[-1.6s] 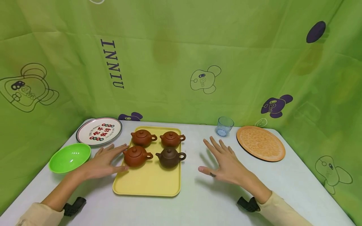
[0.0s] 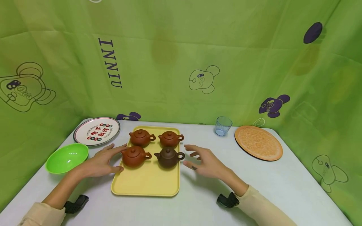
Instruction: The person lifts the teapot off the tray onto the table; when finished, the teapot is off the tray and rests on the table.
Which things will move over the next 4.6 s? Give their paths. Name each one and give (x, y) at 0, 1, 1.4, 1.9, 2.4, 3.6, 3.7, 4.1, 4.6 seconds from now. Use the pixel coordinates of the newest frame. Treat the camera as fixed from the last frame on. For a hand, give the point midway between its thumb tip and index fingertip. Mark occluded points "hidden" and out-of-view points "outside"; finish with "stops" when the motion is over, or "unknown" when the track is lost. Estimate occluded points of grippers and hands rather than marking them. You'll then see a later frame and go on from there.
dark brown clay teapot: (167, 158) (167, 158) (167, 158) (167, 158) (171, 153) (195, 146) (195, 145) (197, 144) (198, 143)
right hand: (183, 155) (179, 156) (179, 157) (180, 158) (184, 152) (207, 144) (207, 144) stops

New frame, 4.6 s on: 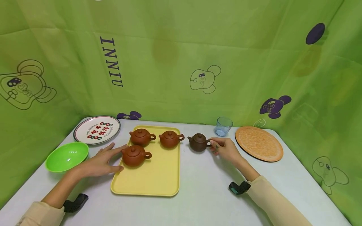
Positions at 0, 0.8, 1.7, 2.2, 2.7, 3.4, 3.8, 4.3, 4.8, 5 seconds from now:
right hand: (209, 142) (209, 141) (206, 135) (192, 139) (173, 143) (159, 148) (154, 147) (147, 151) (145, 156) (145, 156)

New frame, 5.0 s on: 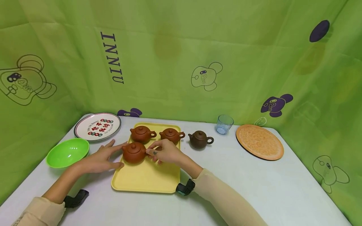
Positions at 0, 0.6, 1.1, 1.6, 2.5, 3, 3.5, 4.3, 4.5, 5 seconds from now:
red clay teapot: (135, 153) (135, 153) (135, 154) (137, 154) (154, 152) (165, 155) (176, 155) (195, 158) (201, 157) (211, 157)
right hand: (145, 153) (145, 152) (146, 152) (149, 151) (167, 151) (178, 153) (189, 153) (209, 156) (214, 156) (225, 155)

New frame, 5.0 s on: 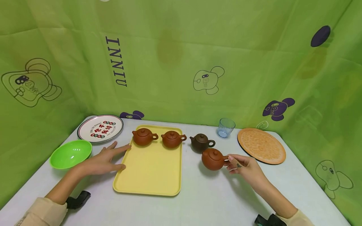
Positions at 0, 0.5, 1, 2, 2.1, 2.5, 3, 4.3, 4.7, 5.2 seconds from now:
red clay teapot: (213, 159) (222, 156) (228, 153) (227, 149) stops
right hand: (227, 158) (235, 155) (241, 152) (239, 148) (240, 148) (240, 147) (239, 148) (236, 137) (222, 136) (210, 134)

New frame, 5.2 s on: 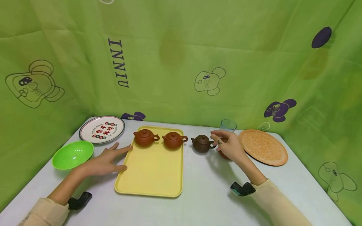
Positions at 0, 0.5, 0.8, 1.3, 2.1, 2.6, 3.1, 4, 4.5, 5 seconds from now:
right hand: (211, 135) (198, 135) (190, 136) (183, 136) (182, 139) (181, 139) (180, 139) (180, 137) (183, 137) (188, 140)

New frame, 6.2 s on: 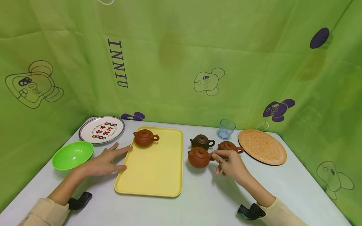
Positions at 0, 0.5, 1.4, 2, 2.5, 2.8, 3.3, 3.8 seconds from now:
right hand: (211, 156) (213, 160) (213, 161) (213, 162) (213, 159) (212, 155) (198, 150) (179, 145)

